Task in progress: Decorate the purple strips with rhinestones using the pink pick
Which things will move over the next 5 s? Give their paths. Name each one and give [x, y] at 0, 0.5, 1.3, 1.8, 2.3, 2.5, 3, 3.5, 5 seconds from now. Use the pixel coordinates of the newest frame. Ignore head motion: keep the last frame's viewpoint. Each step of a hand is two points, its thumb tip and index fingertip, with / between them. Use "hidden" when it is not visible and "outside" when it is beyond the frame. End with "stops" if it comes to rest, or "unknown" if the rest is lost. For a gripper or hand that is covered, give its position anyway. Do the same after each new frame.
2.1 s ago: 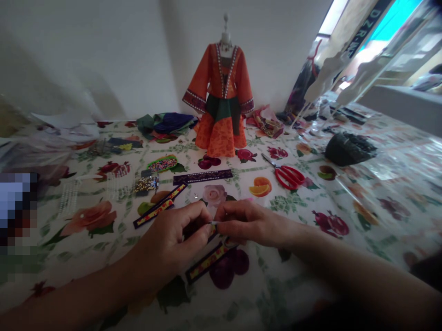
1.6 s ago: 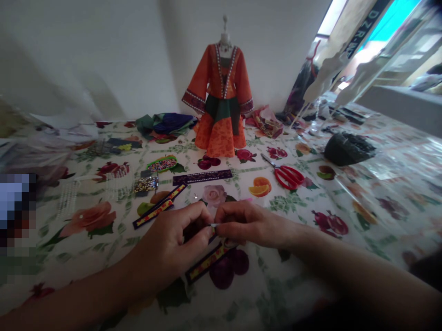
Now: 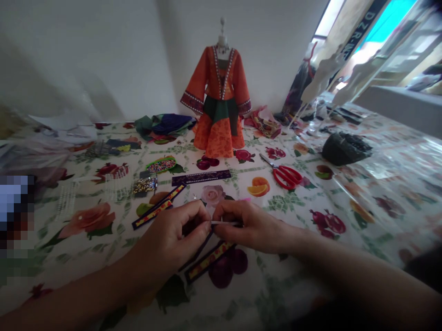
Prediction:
red-handled scissors: [282, 173] [282, 173] [282, 173] [282, 173] [282, 173] [282, 173] [275, 169] [277, 170] [227, 197]
purple strip with yellow pattern: [201, 246] [194, 238] [192, 214] [187, 221] [188, 224] [191, 222] [185, 221] [183, 221] [182, 207]
thin rhinestone strip: [217, 222] [213, 211] [198, 210] [196, 212] [199, 216] [201, 215] [196, 213] [193, 213] [188, 204]
left hand: [210, 223]/[204, 234] [204, 209]/[201, 220] [187, 199]/[191, 201] [185, 202]/[186, 202] [188, 202]/[194, 207] [188, 201]/[195, 210] [188, 197]/[192, 209] [184, 197]/[188, 206] [179, 190]/[181, 196]
right hand: [213, 233]/[220, 231] [218, 222]/[222, 218] [212, 245]/[213, 246] [240, 189]/[238, 192] [250, 165]/[252, 133] [252, 165]/[250, 140] [277, 175]/[275, 173] [279, 176]/[278, 166] [231, 196]/[225, 174]

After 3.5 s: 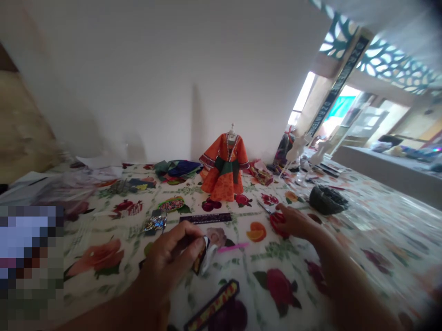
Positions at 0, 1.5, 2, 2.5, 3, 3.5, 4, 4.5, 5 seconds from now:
red-handled scissors: [274, 216] [234, 238] [233, 240] [228, 248] [226, 248] stops
purple strip with yellow pattern: [199, 259] [198, 246] [199, 254] [204, 252] [205, 254] [205, 254] [204, 254] [203, 255] [206, 252]
thin rhinestone strip: [207, 252] [202, 243] [204, 245] [208, 246] [209, 247] [209, 246] [208, 247] stops
left hand: [201, 237]/[203, 245] [197, 231]/[198, 235] [198, 233]/[202, 234] [199, 240]/[204, 240] [201, 240]/[206, 241] [202, 241]/[207, 243] [202, 240]/[206, 243] stops
right hand: [276, 222]/[275, 212] [235, 239]/[231, 218] [230, 242]/[231, 218] [224, 251]/[225, 225] [226, 251]/[222, 230] [227, 253]/[219, 232] [223, 255]/[217, 234] [225, 255]/[215, 234] [222, 258]/[215, 235]

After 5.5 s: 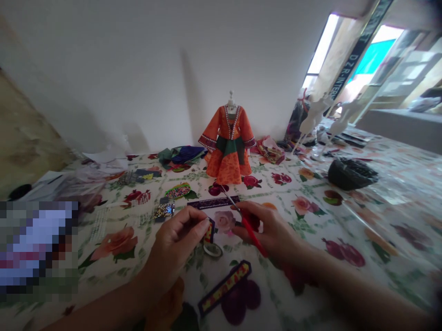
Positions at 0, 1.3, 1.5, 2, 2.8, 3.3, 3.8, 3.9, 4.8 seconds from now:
red-handled scissors: [244, 222] [247, 226] [248, 226] [246, 230] [246, 225] [253, 220] [273, 196] [272, 194] [273, 198]
purple strip with yellow pattern: [209, 233] [223, 251] [225, 252] [222, 257] [221, 255] [213, 256] [216, 251] [215, 250] [213, 257]
thin rhinestone strip: [209, 223] [224, 236] [225, 237] hidden hidden hidden hidden hidden hidden
left hand: [208, 221]/[207, 226] [227, 239]/[225, 243] [228, 241]/[224, 243] [227, 235]/[223, 249] [225, 234]/[222, 249] [221, 235]/[213, 250] [223, 228]/[216, 245] [222, 228]/[216, 245] [220, 238]/[213, 252]
right hand: [232, 231]/[231, 211] [228, 247]/[222, 221] [229, 247]/[223, 223] [227, 254]/[222, 226] [228, 250]/[222, 224] [245, 236]/[241, 216] [273, 200]/[272, 191] [273, 198]/[272, 191] [258, 203]/[255, 194]

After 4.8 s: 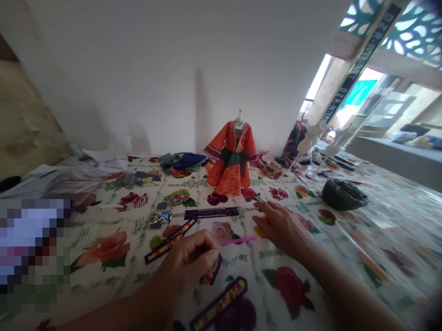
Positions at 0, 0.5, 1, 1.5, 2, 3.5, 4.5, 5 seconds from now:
purple strip with yellow pattern: [212, 269] [205, 249] [194, 242] [211, 258] [219, 263] [216, 273] stops
thin rhinestone strip: hidden hidden hidden [206, 259] [215, 259] [219, 248] [222, 245] [225, 250]
left hand: [220, 250]/[212, 264] [212, 230]/[207, 240] [204, 220]/[195, 229] [221, 232]/[213, 245] [220, 237]/[219, 247] [221, 253]/[214, 267] [223, 252]/[223, 256] [225, 257]/[223, 263]
right hand: [257, 216]/[254, 207] [249, 222]/[246, 218] [247, 225]/[244, 220] [230, 248]/[227, 242] [223, 255]/[233, 260] [224, 253]/[228, 260] [230, 242]/[233, 248] [227, 243]/[232, 251]

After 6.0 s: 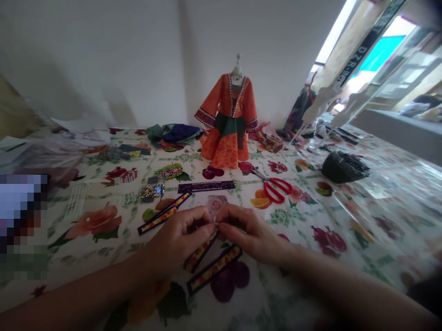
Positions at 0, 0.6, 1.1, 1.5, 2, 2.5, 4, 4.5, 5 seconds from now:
purple strip with yellow pattern: [201, 251] [200, 254] [205, 249] [206, 249] [206, 253] [206, 249] [214, 247] [211, 256] [214, 258]
thin rhinestone strip: [214, 223] [210, 231] [206, 237] [202, 243] [214, 227] [214, 225] [212, 238] [212, 250] [221, 254]
left hand: [218, 224]/[208, 237] [215, 227]/[206, 239] [217, 225]/[209, 238] [216, 219]/[208, 235] [217, 232]/[210, 239] [217, 228]/[210, 236] [222, 219]/[214, 236] [224, 232]/[217, 242] [228, 261]/[222, 252]
right hand: [218, 228]/[221, 234] [216, 230]/[220, 235] [217, 229]/[221, 233] [218, 223]/[225, 230] [218, 224]/[225, 232] [220, 221]/[224, 229] [223, 212]/[228, 214] [229, 204]/[232, 209] [222, 219]/[219, 219]

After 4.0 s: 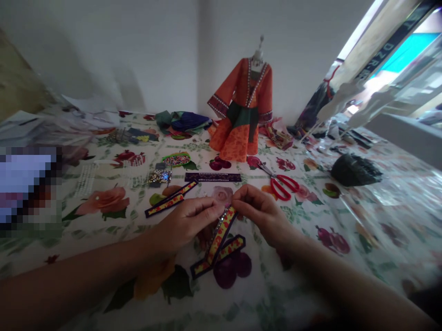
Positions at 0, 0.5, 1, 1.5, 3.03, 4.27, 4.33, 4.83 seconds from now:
purple strip with yellow pattern: [220, 234] [216, 243] [218, 245] [224, 236] [229, 212] [228, 207] [229, 207] [234, 226]
thin rhinestone strip: [218, 226] [217, 238] [225, 243] hidden [228, 207] [227, 201] [227, 202] [233, 220]
left hand: [229, 208]/[220, 225] [230, 222]/[222, 231] [232, 249]/[226, 240] [225, 232]/[224, 231] [224, 207]/[212, 220] [219, 203]/[213, 215] [219, 205]/[216, 215] [227, 210]/[226, 226]
right hand: [231, 202]/[234, 205] [237, 194]/[239, 200] [229, 208]/[225, 209] [234, 214]/[227, 227] [237, 198]/[240, 211] [242, 197]/[246, 207] [241, 199]/[246, 209] [236, 216]/[242, 225]

